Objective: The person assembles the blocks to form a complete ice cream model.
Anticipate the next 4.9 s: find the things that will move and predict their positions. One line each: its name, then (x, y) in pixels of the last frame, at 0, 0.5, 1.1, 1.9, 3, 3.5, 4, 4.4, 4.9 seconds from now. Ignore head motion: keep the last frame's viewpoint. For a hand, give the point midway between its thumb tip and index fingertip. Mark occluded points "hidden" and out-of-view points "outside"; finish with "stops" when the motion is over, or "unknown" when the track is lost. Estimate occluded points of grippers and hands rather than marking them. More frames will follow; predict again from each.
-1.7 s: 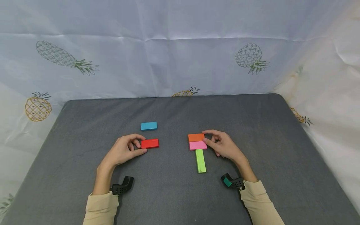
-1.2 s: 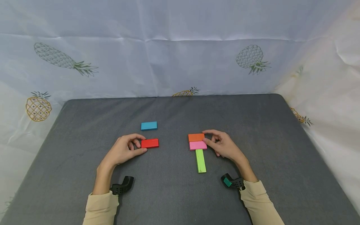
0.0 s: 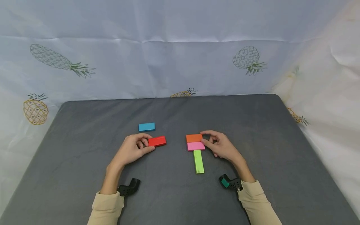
red block: (157, 141) (163, 139) (167, 137) (171, 134) (179, 132) (182, 132) (185, 131) stops
left hand: (152, 146) (158, 143) (162, 141) (167, 138) (175, 136) (178, 135) stops

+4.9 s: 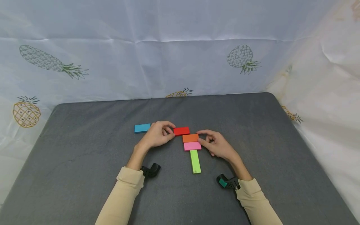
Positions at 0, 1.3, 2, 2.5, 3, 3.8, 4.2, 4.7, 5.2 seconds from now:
red block: (182, 131) (187, 130) stops
left hand: (175, 132) (179, 132) (181, 132) stops

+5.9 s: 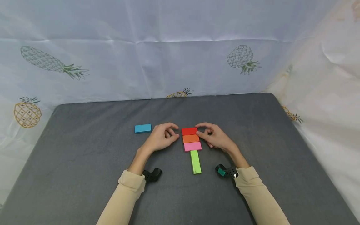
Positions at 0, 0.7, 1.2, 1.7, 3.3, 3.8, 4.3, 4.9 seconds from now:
left hand: (178, 134) (165, 139) (157, 138) (146, 135) (135, 129) stops

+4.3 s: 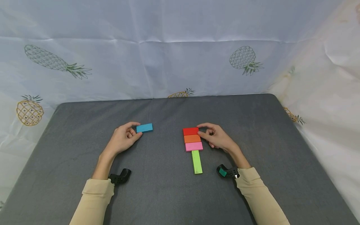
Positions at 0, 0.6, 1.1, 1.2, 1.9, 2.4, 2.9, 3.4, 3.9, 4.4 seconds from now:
blue block: (145, 128) (145, 128) (144, 128) (144, 128) (150, 127) (157, 127) (166, 125) (173, 124) (177, 124) (180, 123)
left hand: (139, 130) (139, 130) (139, 131) (139, 131) (144, 130) (152, 129) (162, 127) (170, 126) (174, 125) (176, 124)

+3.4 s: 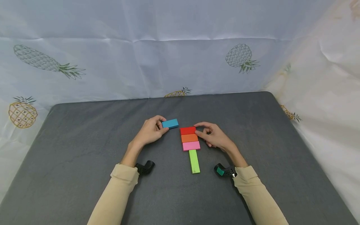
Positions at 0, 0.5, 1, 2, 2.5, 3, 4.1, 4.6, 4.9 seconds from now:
blue block: (170, 124) (174, 124) (177, 123) (180, 124) (180, 124) (182, 124) (184, 123) stops
left hand: (166, 126) (171, 125) (173, 124) (176, 125) (173, 124) (175, 124) (178, 125) stops

